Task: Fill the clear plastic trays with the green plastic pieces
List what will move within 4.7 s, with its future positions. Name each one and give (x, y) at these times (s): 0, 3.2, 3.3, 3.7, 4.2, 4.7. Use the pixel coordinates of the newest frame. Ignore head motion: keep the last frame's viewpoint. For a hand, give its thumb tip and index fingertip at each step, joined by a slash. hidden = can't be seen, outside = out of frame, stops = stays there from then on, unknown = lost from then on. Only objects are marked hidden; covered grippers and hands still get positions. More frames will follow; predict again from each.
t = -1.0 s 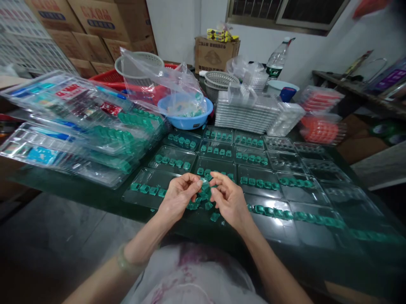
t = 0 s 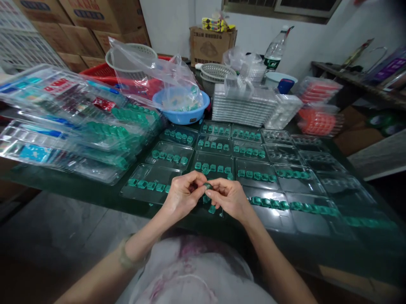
green plastic piece: (207, 186) (311, 176) stops
green plastic piece: hidden hidden hidden hidden (210, 176) (220, 183)
left hand: (206, 186)/(206, 187) (193, 178)/(197, 176) (197, 175)/(202, 174) (204, 174)/(204, 175) (212, 175)/(210, 180) (221, 183)/(221, 184)

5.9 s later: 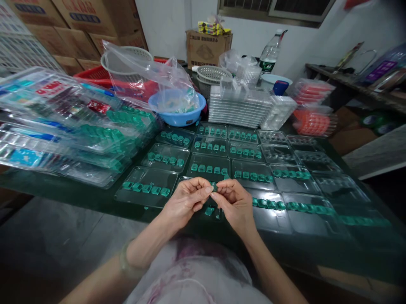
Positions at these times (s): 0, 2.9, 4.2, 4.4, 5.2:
green plastic piece: (214, 187) (327, 180) stops
green plastic piece: hidden hidden (227, 204) (229, 203) (244, 200)
left hand: (213, 188)/(212, 193) (186, 195)/(190, 193) (221, 206)/(223, 202) (223, 206)/(223, 199) (235, 198)/(231, 201)
right hand: (213, 195)/(217, 189) (263, 192)/(261, 182) (225, 207)/(224, 199) (227, 207)/(226, 200) (240, 207)/(237, 201)

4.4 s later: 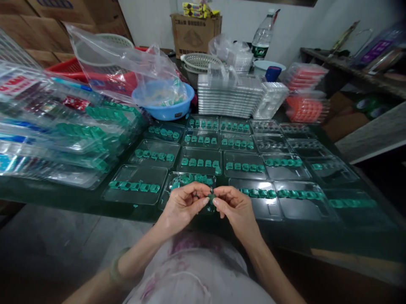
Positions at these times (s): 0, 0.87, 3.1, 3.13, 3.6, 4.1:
green plastic piece: (211, 197) (224, 194) hidden hidden (323, 166) (323, 166)
left hand: (210, 200)/(211, 193) (224, 191)/(220, 194) (191, 195)/(190, 190) (193, 198)/(192, 191) (189, 192)/(192, 194) (204, 196)/(204, 200)
right hand: (215, 200)/(215, 193) (229, 199)/(226, 194) (303, 165)/(303, 158) (296, 168)/(296, 158) (223, 195)/(217, 186) (217, 203)/(213, 190)

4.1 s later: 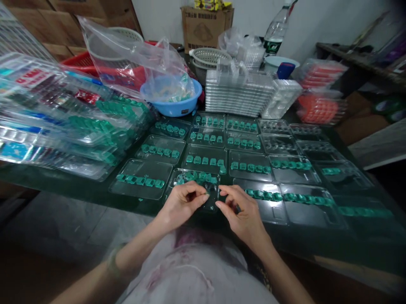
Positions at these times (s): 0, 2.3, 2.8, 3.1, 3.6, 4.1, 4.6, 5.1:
green plastic piece: (207, 195) (383, 160) (333, 176) stops
green plastic piece: hidden hidden hidden hidden (184, 191) (197, 191) (199, 190) (202, 191)
right hand: (221, 202)/(217, 189) (346, 159)/(348, 157) (337, 164)/(347, 173) unknown

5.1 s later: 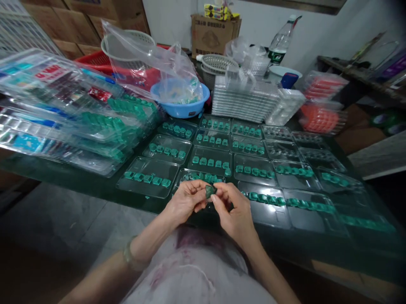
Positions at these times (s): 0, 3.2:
left hand: (212, 190)/(213, 194) (189, 185)/(189, 181)
right hand: (216, 198)/(212, 191) (294, 177)/(295, 166)

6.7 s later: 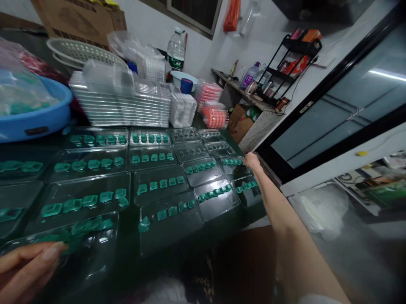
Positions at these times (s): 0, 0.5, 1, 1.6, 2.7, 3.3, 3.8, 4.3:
green plastic piece: hidden hidden (37, 281) (11, 298) (72, 255) (69, 268) (45, 293) (57, 292)

